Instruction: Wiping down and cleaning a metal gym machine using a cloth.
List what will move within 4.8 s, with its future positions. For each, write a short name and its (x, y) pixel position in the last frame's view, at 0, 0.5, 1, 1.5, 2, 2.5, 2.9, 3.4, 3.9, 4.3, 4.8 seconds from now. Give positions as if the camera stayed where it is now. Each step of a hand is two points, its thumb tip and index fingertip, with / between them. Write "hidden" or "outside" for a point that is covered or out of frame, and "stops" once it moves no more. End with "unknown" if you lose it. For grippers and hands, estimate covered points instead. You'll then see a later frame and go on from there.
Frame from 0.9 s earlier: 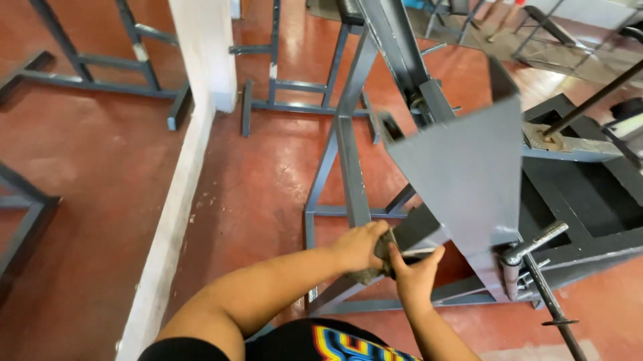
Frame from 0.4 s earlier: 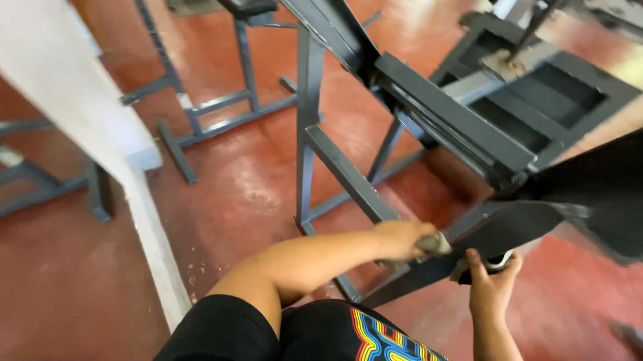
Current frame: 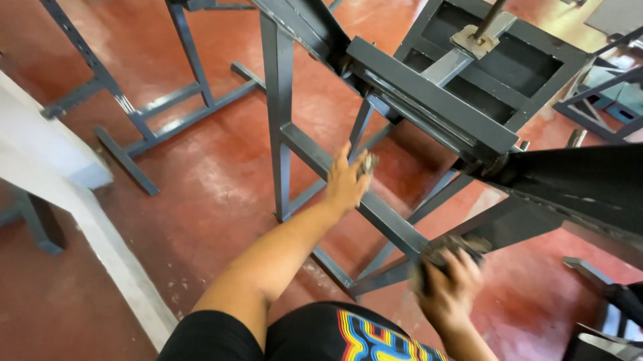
beige cleaning rag: (366, 166) (349, 166) (315, 157) (290, 136) (351, 180) (320, 160) (239, 46) (252, 108) (251, 35) (247, 157) (299, 228)
black and beige cloth: (447, 260) (386, 225) (353, 182) (327, 160) (403, 226) (369, 194) (263, 91) (272, 119) (293, 84) (263, 153) (299, 254)
left hand: (366, 176)/(365, 152) (357, 185)/(365, 169) (322, 187)/(336, 167) (299, 169)/(316, 139) (351, 210)/(378, 192) (312, 180)/(331, 177) (236, 48)/(242, 36) (256, 107)/(267, 105) (250, 48)/(257, 14) (262, 145)/(264, 159) (320, 212)/(323, 230)
right hand: (418, 264)/(426, 249) (385, 227)/(403, 202) (328, 196)/(347, 167) (316, 173)/(323, 143) (388, 240)/(412, 215) (350, 209)/(368, 187) (267, 85)/(263, 83) (260, 136)/(263, 115) (268, 92)/(284, 74) (259, 151)/(282, 143) (325, 253)/(321, 232)

